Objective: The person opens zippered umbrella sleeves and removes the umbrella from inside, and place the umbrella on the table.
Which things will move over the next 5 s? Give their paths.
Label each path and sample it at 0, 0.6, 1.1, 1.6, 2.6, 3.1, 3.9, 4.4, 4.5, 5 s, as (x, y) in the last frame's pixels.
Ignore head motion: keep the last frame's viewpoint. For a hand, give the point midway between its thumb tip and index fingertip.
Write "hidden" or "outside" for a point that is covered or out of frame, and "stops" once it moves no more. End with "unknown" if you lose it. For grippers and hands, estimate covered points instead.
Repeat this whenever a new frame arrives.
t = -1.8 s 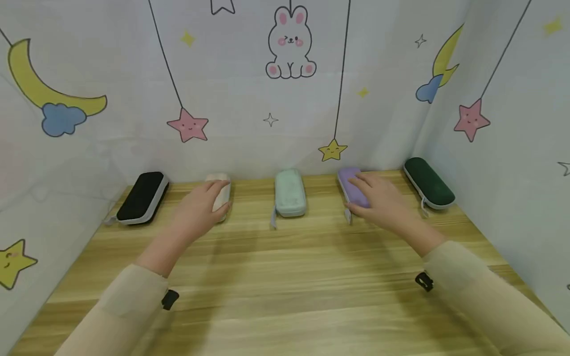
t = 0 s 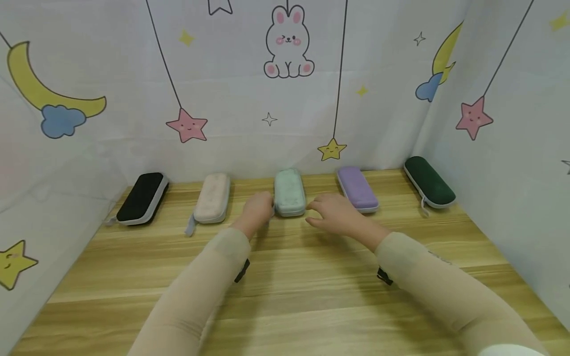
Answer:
mint green zippered umbrella case: (289, 192) (290, 194) (290, 205) (291, 221) (294, 242) (294, 241) (295, 241) (295, 240) stops
left hand: (264, 211) (268, 209) (265, 217) (261, 226) (261, 235) (256, 228) (258, 230) (258, 232) (257, 231) (253, 229)
right hand: (301, 214) (303, 216) (303, 216) (304, 222) (303, 226) (302, 227) (306, 231) (307, 232) (306, 232) (304, 229)

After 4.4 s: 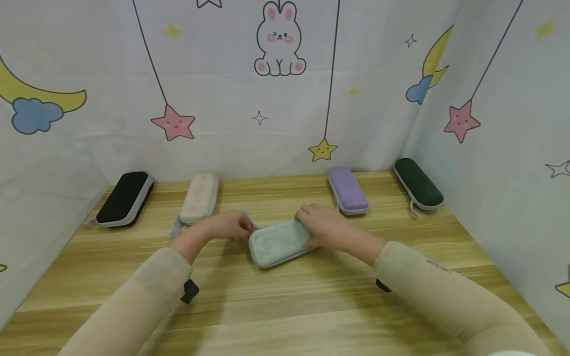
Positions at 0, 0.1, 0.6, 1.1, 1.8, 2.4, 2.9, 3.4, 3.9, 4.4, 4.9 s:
mint green zippered umbrella case: (284, 242) (283, 242) (284, 238) (286, 232) (286, 227) (283, 224) (282, 223) (282, 224) (281, 224) (277, 218) (277, 212)
right hand: (297, 234) (296, 233) (294, 230) (294, 228) (292, 225) (289, 228) (288, 232) (291, 231) (288, 233) (277, 230) (274, 228)

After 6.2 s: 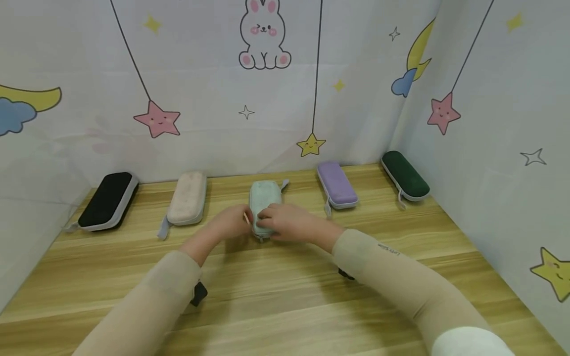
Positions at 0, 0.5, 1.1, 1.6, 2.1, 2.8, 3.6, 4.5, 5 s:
left hand: (248, 223) (246, 205) (248, 202) (247, 206) (245, 208) (245, 200) stops
right hand: (260, 231) (255, 237) (257, 236) (260, 238) (262, 240) (264, 241) (269, 238) (283, 231) (285, 230)

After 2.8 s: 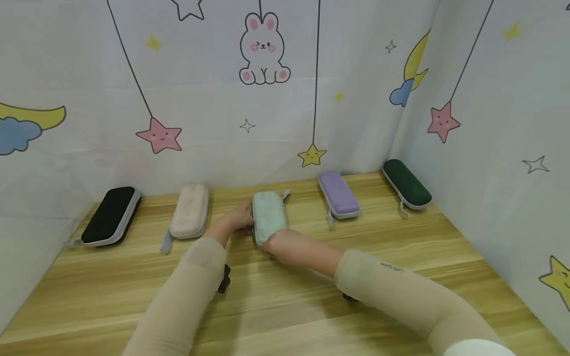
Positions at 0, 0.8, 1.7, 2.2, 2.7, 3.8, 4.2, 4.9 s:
left hand: (247, 212) (249, 212) (249, 213) (249, 212) (250, 214) (250, 221) stops
right hand: (267, 254) (272, 251) (286, 243) (288, 242) (292, 241) (292, 229) (291, 222) (287, 215)

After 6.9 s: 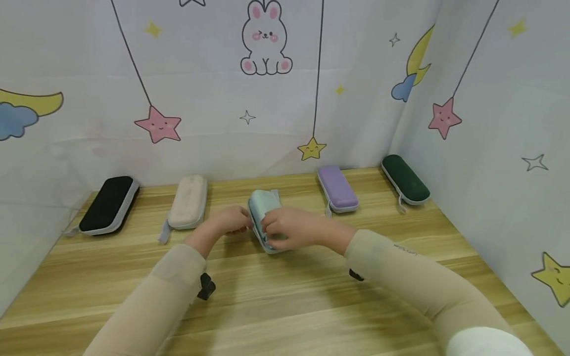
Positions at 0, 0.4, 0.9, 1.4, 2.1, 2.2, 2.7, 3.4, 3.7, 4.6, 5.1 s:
mint green zippered umbrella case: (269, 221) (271, 222) (276, 221) (277, 221) (276, 221) (277, 219) (271, 217) (254, 214) stops
light blue folded umbrella: hidden (266, 222) (266, 222) (268, 224) (268, 224) (269, 222) (278, 203) (300, 198) (297, 209) stops
left hand: (246, 225) (243, 229) (246, 231) (248, 231) (249, 230) (249, 229) (242, 213) (223, 210) (225, 210) (224, 216) (225, 217)
right hand: (264, 239) (271, 231) (265, 223) (262, 221) (261, 220) (261, 218) (270, 196) (292, 193) (289, 203) (292, 218) (288, 219)

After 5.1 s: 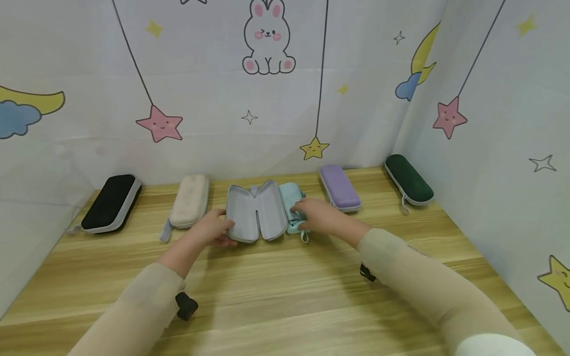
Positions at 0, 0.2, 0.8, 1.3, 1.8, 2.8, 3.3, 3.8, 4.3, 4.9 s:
mint green zippered umbrella case: (256, 212) (254, 207) (251, 195) stops
light blue folded umbrella: (294, 208) (291, 204) (284, 193) stops
purple zippered umbrella case: (340, 188) (340, 188) (340, 188) (340, 188) (340, 188) (339, 189) (339, 192) (335, 205) (327, 213) (320, 223)
left hand: (227, 216) (225, 209) (221, 196) (220, 196) (218, 195) (281, 212) (289, 224) (292, 230) (304, 240) (289, 242)
right hand: (290, 219) (286, 215) (278, 203) (281, 203) (307, 205) (334, 196) (333, 202) (328, 215) (319, 226) (310, 237)

